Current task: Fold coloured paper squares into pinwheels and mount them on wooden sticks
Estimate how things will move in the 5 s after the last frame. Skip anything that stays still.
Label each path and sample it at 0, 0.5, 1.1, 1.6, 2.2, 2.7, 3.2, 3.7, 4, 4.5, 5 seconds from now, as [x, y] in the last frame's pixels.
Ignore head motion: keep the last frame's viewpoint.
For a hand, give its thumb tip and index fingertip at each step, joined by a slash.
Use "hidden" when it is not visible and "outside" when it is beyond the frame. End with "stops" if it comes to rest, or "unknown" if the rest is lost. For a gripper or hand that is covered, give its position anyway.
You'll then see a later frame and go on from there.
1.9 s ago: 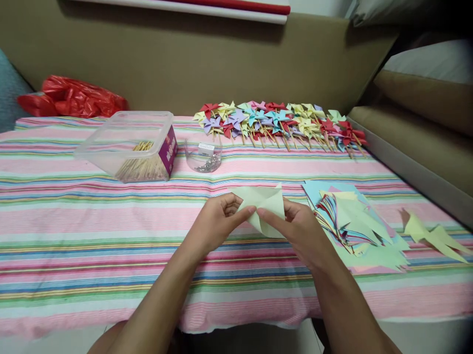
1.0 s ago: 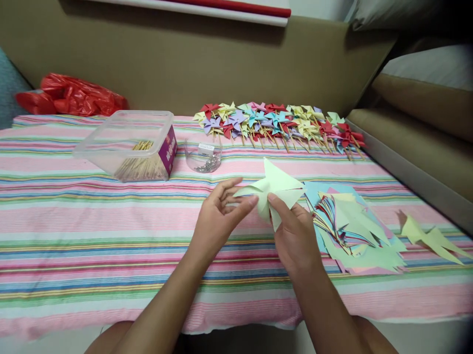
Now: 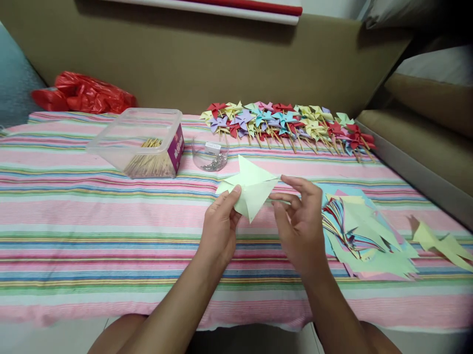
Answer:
light green paper pinwheel: [248, 186] [251, 187] [258, 190] [260, 191] [270, 203] [269, 208] [273, 194] [267, 194] [257, 192] [251, 194] [258, 191]
left hand: [242, 184]/[244, 189] [249, 188]/[248, 197] [259, 194]/[254, 209] [261, 194]/[257, 210] [269, 201]/[261, 213] [267, 204]/[264, 213] [272, 199]/[268, 200] [266, 196]/[264, 207] [255, 189]/[257, 199] [248, 187]/[248, 196] [262, 192]/[256, 205]
right hand: [274, 202]/[284, 180] [265, 205]/[261, 206] [265, 200]/[264, 203] [265, 200]/[267, 206] [275, 203]/[269, 200] [269, 206]/[264, 199] [279, 195]/[274, 190] [271, 198]/[267, 194] [289, 192]/[286, 188] [265, 212]/[258, 212] [273, 202]/[271, 201]

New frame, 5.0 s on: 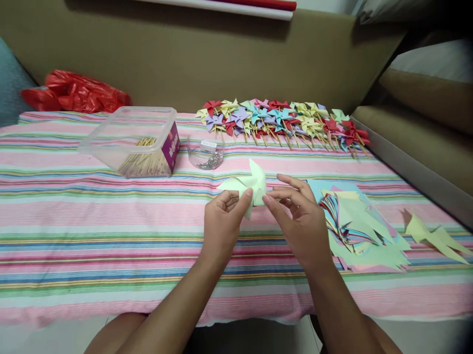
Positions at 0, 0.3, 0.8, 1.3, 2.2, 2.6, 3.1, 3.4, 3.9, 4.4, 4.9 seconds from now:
light green paper pinwheel: [253, 188] [258, 189] [259, 190] [261, 191] [221, 199] [166, 196] [147, 198] [154, 200] [160, 200] [173, 193] [203, 185]
left hand: [256, 190]/[251, 202] [261, 191]/[256, 204] [263, 193]/[258, 204] [266, 196]/[259, 201] [220, 198]/[222, 213] [170, 198]/[149, 216] [145, 201]/[133, 218] [150, 203]/[143, 221] [159, 205]/[145, 222] [171, 198]/[158, 215] [201, 191]/[188, 207]
right hand: [268, 199]/[265, 197] [267, 198]/[267, 199] [265, 198]/[267, 198] [265, 198]/[267, 201] [238, 215]/[236, 214] [214, 149]/[216, 154] [205, 163]/[208, 158] [208, 163]/[210, 158] [207, 162]/[209, 157] [210, 145]/[211, 149] [275, 208]/[273, 206]

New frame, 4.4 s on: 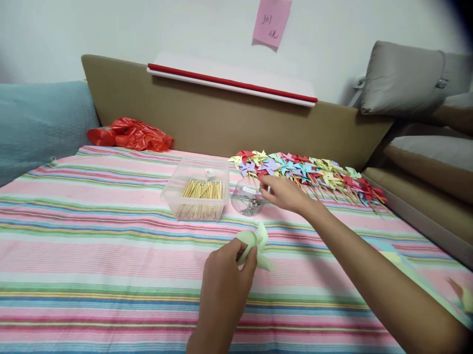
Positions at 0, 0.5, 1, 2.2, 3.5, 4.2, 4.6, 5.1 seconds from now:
light green paper pinwheel: [255, 245] [277, 238] [318, 243] [331, 252] [345, 260] [350, 264] [352, 265] [357, 267]
small metal pin: [261, 188] hidden hidden [358, 266] [348, 272] [352, 271] hidden hidden
left hand: [252, 249]/[244, 268] [276, 243]/[266, 260] [326, 245]/[308, 257] [326, 255]/[317, 272] [353, 270]/[343, 277] [357, 272]/[350, 277] [358, 274]/[353, 274] [352, 275]/[352, 271]
right hand: [266, 194]/[264, 197] [336, 264]/[330, 262] [332, 283]/[320, 260] [364, 270]/[359, 270] [355, 273]/[351, 274] [358, 272]/[353, 273] [362, 271]/[358, 256] [363, 271]/[351, 262]

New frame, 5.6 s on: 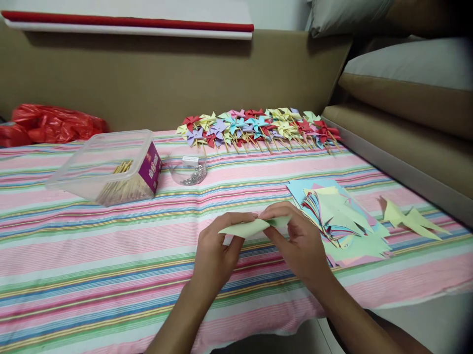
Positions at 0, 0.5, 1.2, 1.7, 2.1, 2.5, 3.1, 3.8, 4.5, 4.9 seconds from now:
light green paper pinwheel: [253, 227] [251, 222] [227, 186] [240, 181] [242, 177] [246, 179] [290, 164] hidden [247, 214] [253, 170]
wooden stick: hidden hidden hidden hidden hidden [121, 126] [226, 183] [221, 204] [226, 200] [220, 203]
left hand: [246, 228]/[256, 220] [244, 222]/[250, 220] [136, 185]/[145, 191] [129, 152]/[121, 148] [133, 163]/[127, 158] [131, 149]/[132, 148] [225, 201]/[239, 207] [222, 220]/[241, 217] [209, 216]/[228, 216] [216, 213]/[230, 197]
right hand: [264, 222]/[261, 221] [256, 221]/[252, 221] [227, 187]/[226, 182] [237, 183]/[236, 175] [242, 177]/[239, 172] [248, 178]/[244, 174] [282, 168]/[269, 150] [258, 216]/[248, 224] [256, 209]/[246, 211] [250, 173]/[245, 170]

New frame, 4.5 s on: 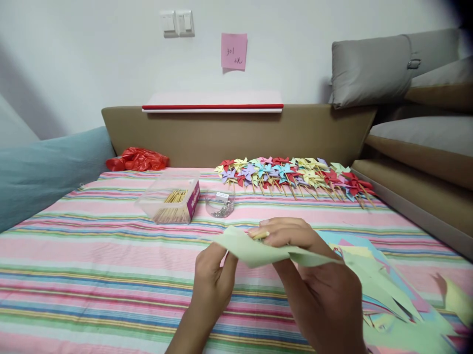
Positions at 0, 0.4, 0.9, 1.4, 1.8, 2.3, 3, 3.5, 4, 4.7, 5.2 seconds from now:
light green paper pinwheel: [266, 251] [274, 220] [229, 205] [217, 204] [245, 175] [231, 175] [237, 178] [229, 176] stops
wooden stick: [253, 238] [248, 239] [237, 239] [229, 231] [255, 195] [239, 188] [243, 193] [236, 187] [234, 188] hidden hidden
small metal pin: hidden hidden [229, 204] [219, 204] hidden hidden hidden hidden hidden hidden hidden
light green slit paper square: [375, 281] [375, 281] [375, 281] [375, 281] [375, 281] [375, 281] [375, 281] [375, 281] [375, 281] [375, 281] [368, 271]
left hand: [238, 247]/[252, 250] [243, 246]/[256, 236] [239, 230]/[245, 229] [235, 227]/[241, 227] [258, 262]/[262, 271] [261, 279]/[264, 278] [269, 294]/[266, 283] [263, 291]/[265, 283] [269, 297]/[267, 286] [270, 292]/[266, 303] [280, 295]/[267, 309]
right hand: [272, 249]/[265, 249] [272, 222]/[269, 218] [254, 230]/[251, 234] [238, 252]/[241, 271] [254, 204]/[255, 211] [237, 199]/[241, 196] [240, 207]/[246, 204] [236, 199]/[241, 195] [237, 205]/[241, 201] [364, 241]/[354, 238] [360, 288]/[349, 259]

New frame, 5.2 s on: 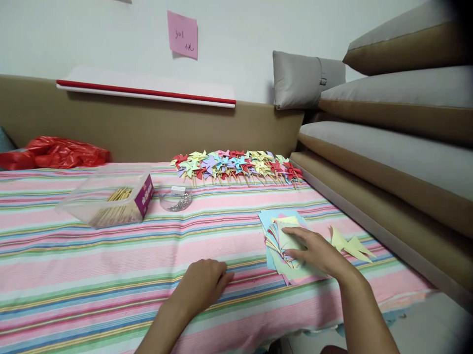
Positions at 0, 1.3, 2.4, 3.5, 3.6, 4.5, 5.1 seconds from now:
light green slit paper square: [294, 236] [299, 222] [321, 215] [185, 235] [182, 234] [192, 229] [192, 229]
left hand: [231, 270]/[221, 286] [231, 272]/[221, 287] [236, 262]/[228, 277] [183, 234]/[187, 230] [180, 233]/[184, 228] [189, 237]/[192, 230] [191, 237]/[194, 233]
right hand: [287, 249]/[282, 230] [309, 217]/[308, 223] [338, 211]/[339, 199] [211, 232]/[203, 217] [205, 243]/[192, 234] [200, 235]/[201, 240] [199, 236]/[200, 241]

